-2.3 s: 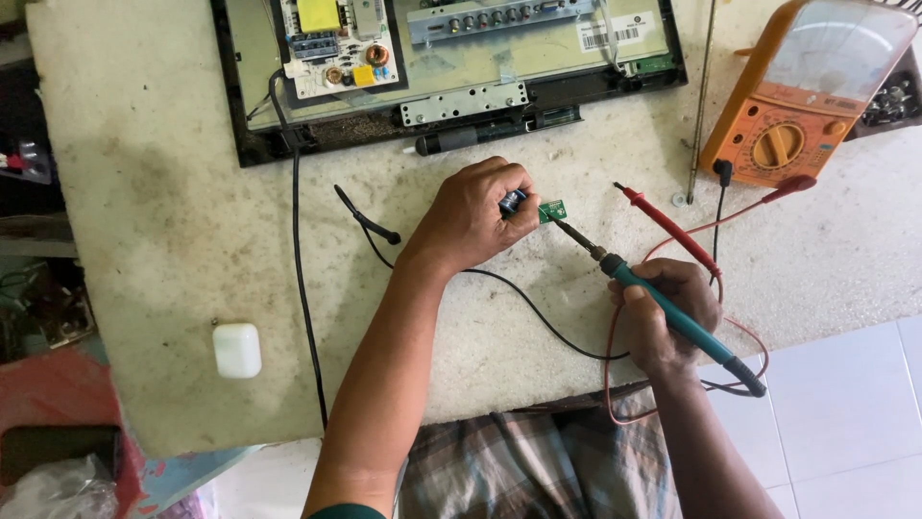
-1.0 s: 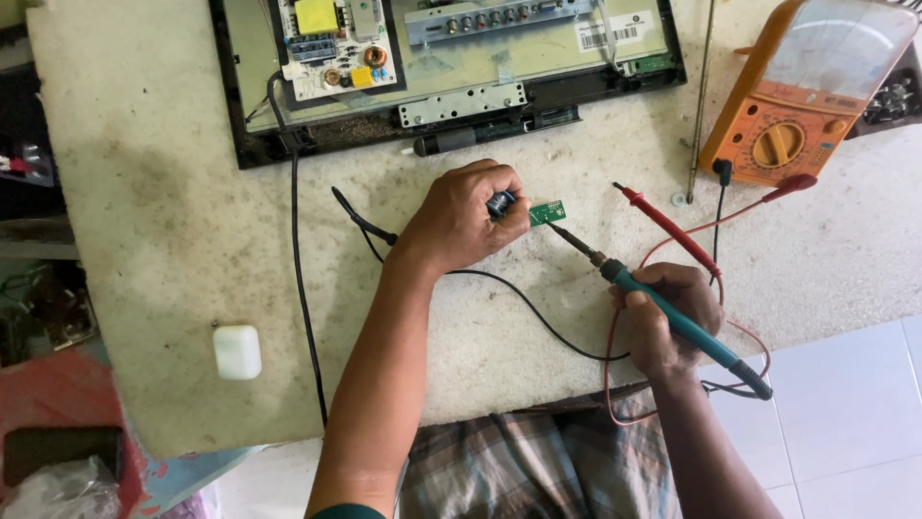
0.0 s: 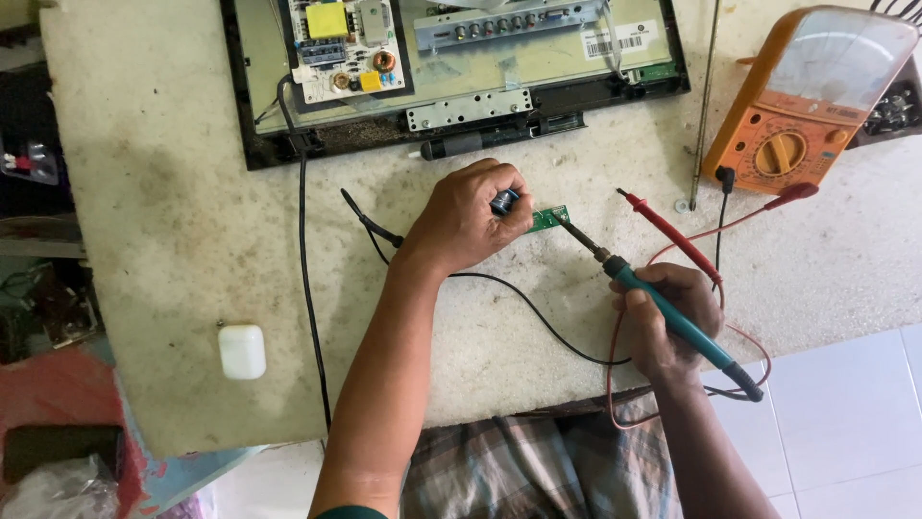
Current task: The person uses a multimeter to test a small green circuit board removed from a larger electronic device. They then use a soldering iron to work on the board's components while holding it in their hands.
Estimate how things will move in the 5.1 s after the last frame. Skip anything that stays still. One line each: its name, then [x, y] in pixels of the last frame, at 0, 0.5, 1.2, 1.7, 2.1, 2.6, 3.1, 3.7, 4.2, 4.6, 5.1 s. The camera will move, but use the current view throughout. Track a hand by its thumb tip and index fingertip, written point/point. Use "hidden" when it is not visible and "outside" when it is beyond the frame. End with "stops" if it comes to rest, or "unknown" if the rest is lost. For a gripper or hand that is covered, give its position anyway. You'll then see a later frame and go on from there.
teal soldering iron: [658, 303] [653, 304] [651, 303] [670, 311] [666, 319] [662, 316] [654, 316] stops
small green circuit board: [545, 219] [547, 218] [545, 218] [522, 234] [534, 240] stops
small blue spool of solder wire: [504, 202] [507, 203] [505, 203] [461, 250] [479, 254] [494, 255] [499, 262] stops
left hand: [530, 200]/[519, 208] [532, 202]/[518, 209] [529, 202]/[519, 206] [480, 241]/[481, 234] [503, 236]/[495, 240] [519, 238]/[509, 254] [515, 244]/[510, 255] stops
right hand: [636, 295]/[641, 277] [625, 291]/[631, 275] [622, 292]/[632, 274] [654, 302]/[653, 280] [641, 308]/[643, 288] [634, 301]/[636, 280] [621, 303]/[620, 283] [616, 305]/[617, 285] stops

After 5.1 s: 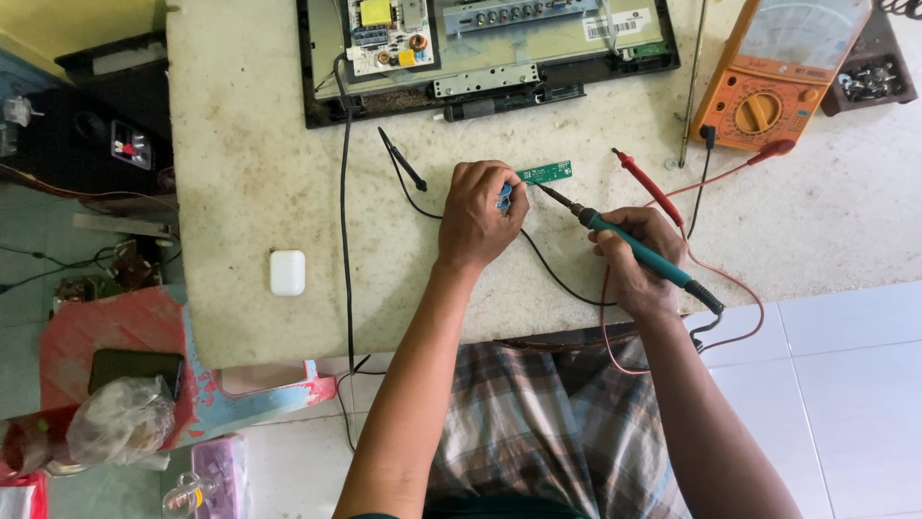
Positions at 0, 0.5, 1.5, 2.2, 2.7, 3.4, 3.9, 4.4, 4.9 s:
small blue spool of solder wire: [504, 195] [506, 195] [504, 195] [505, 195] [503, 196] [503, 195] [503, 194] [505, 194] [476, 186]
left hand: [519, 184]/[515, 189] [522, 183]/[515, 187] [520, 185]/[515, 188] [519, 186]/[515, 190] [518, 186]/[513, 189] [518, 186]/[513, 190] [516, 186]/[512, 190] [518, 187]/[513, 190] [490, 179]/[489, 180]

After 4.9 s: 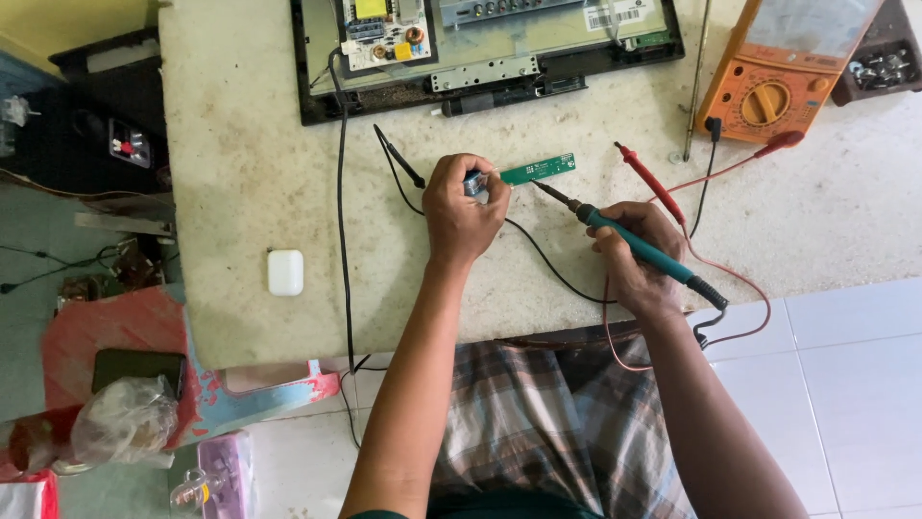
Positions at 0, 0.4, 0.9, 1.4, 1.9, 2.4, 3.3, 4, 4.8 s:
small blue spool of solder wire: [474, 183] [484, 186] [495, 193] stops
left hand: [488, 175]/[487, 176] [502, 180]/[500, 182] [517, 186]/[510, 188] [515, 187]/[509, 192] stops

